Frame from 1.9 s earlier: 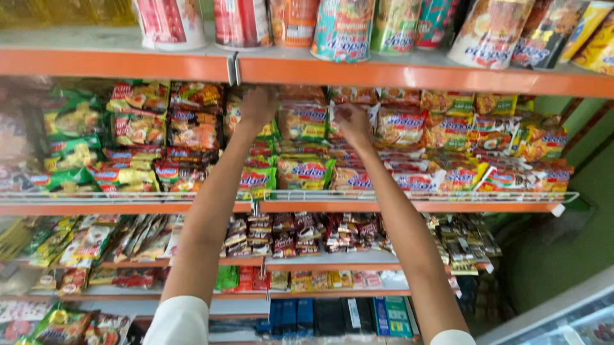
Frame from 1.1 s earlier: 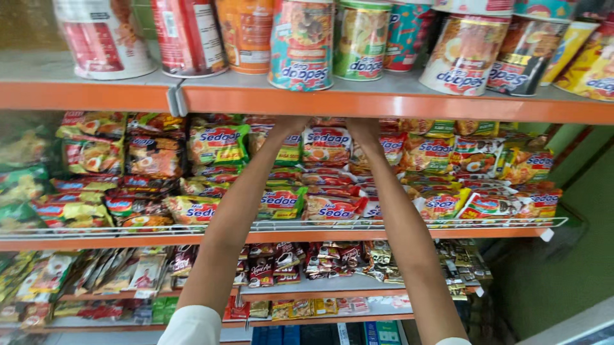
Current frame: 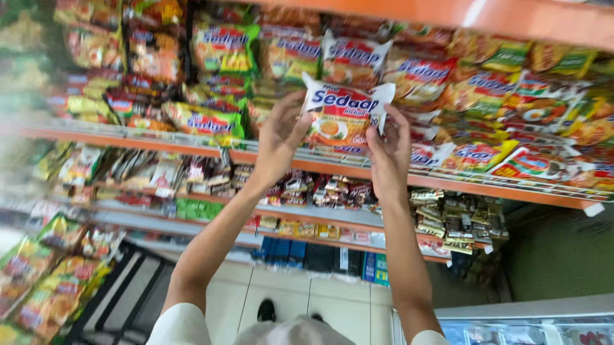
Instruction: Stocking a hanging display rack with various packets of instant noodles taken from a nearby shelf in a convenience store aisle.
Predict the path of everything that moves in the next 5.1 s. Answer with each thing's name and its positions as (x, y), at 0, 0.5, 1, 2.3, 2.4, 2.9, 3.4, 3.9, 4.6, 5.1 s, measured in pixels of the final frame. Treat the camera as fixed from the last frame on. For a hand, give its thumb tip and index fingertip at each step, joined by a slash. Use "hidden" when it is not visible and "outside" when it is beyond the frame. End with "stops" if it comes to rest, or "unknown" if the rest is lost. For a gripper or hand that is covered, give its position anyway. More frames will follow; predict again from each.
white and orange Mie Sedaap noodle packet: (343, 117) (250, 239) (158, 305) (81, 247) (81, 247) (86, 250) (89, 249) (81, 249) (79, 247) (84, 248)
left hand: (310, 122)/(306, 95) (233, 249)/(229, 236) (143, 320)/(145, 306) (83, 247)/(63, 255) (86, 248)/(57, 252) (90, 253)/(63, 257) (91, 253)/(67, 258) (76, 253)/(49, 256) (81, 254)/(46, 259) (97, 254)/(96, 247)
right hand: (372, 130)/(387, 109) (276, 222)/(277, 214) (161, 273)/(161, 266) (83, 243)/(88, 238) (82, 241)/(92, 243) (88, 244)/(97, 240) (86, 248)/(100, 233) (76, 252)/(65, 250) (72, 238)/(66, 228) (98, 223)/(93, 217)

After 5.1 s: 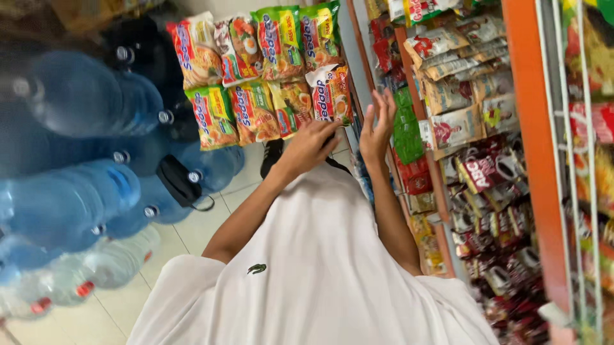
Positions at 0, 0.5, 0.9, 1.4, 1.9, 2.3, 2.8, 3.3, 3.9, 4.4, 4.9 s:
dark brown Indomie noodle packet: hidden hidden hidden outside outside outside outside outside (341, 214) (317, 107) (328, 56)
left hand: (340, 141)/(343, 126) (316, 178)/(325, 170) (370, 237)/(387, 232) outside outside outside outside outside/(554, 327) (306, 212)/(317, 219) (272, 119)/(288, 124) (301, 85)/(299, 72)
right hand: (370, 106)/(373, 91) (359, 192)/(369, 180) (414, 272)/(431, 269) outside outside outside outside (540, 344)/(553, 326) (379, 202)/(385, 202) (368, 103)/(358, 90) (331, 70)/(350, 45)

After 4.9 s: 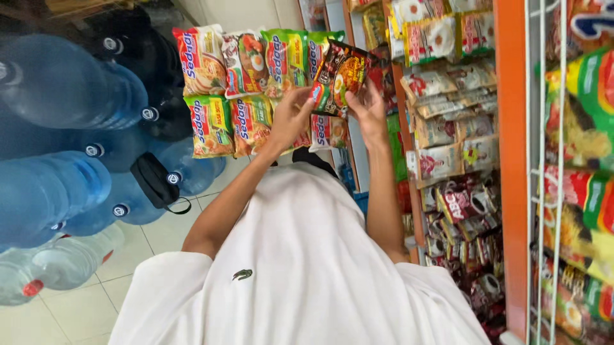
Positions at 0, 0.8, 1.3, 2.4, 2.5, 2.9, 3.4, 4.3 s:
dark brown Indomie noodle packet: (342, 79) (327, 61) (326, 58) (334, 60) (334, 60) (334, 60) hidden hidden
left hand: (314, 102)/(313, 90) (332, 97)/(318, 62) (329, 91)/(317, 58) (316, 178)/(323, 157) (312, 187)/(323, 168) (316, 223)/(332, 206) outside outside
right hand: (346, 93)/(363, 71) (334, 66)/(337, 56) (334, 63)/(339, 51) (381, 108)/(392, 98) (382, 128)/(393, 120) (341, 202)/(355, 194) (310, 334)/(317, 323) outside

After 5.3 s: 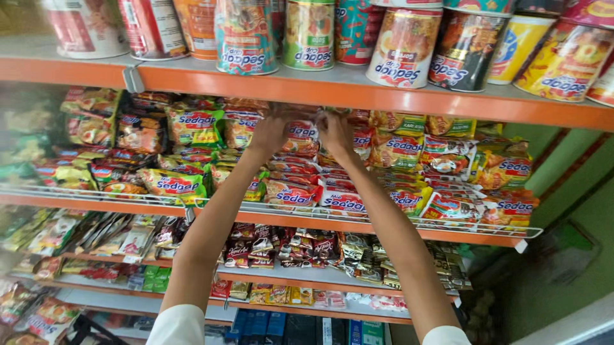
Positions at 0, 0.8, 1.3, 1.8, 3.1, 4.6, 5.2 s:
white and orange Mie Sedaap noodle packet: (300, 136) (302, 194) (173, 338) outside outside outside outside
left hand: (292, 128)/(288, 126) (263, 192)/(276, 208) outside outside outside outside outside
right hand: (314, 123)/(313, 122) (340, 164)/(338, 167) (218, 281)/(216, 281) outside outside outside outside

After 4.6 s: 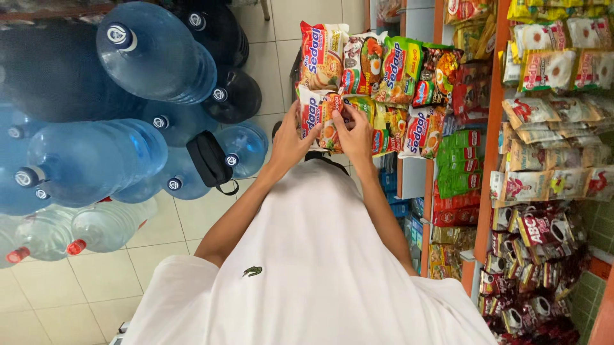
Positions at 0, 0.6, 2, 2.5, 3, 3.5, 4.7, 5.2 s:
left hand: (322, 125)/(297, 100) (325, 117)/(307, 101) (316, 122)/(294, 95) (282, 106)/(285, 111) (327, 204)/(326, 191) (356, 333)/(358, 314) outside outside
right hand: (332, 113)/(344, 104) (336, 104)/(341, 104) (349, 104)/(356, 102) (396, 149)/(402, 143) (400, 260)/(413, 264) outside outside outside

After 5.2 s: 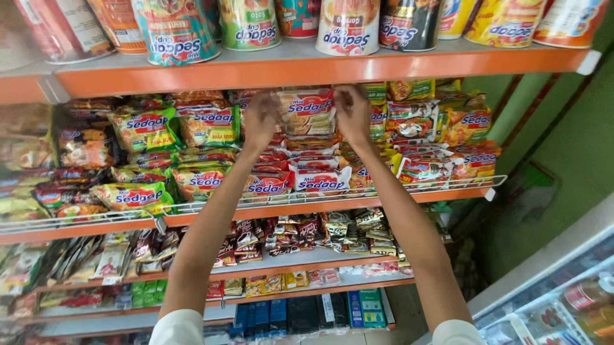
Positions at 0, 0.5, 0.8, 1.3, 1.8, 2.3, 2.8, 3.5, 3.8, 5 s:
red and cream Mie Sedaap noodle packet: (307, 113) (280, 202) (235, 286) outside outside outside outside outside outside outside
left hand: (276, 98)/(279, 100) (234, 201)/(233, 195) (199, 305)/(197, 303) outside outside outside outside outside outside outside
right hand: (338, 92)/(333, 89) (312, 170)/(306, 170) (252, 243)/(250, 244) outside outside outside outside outside outside outside

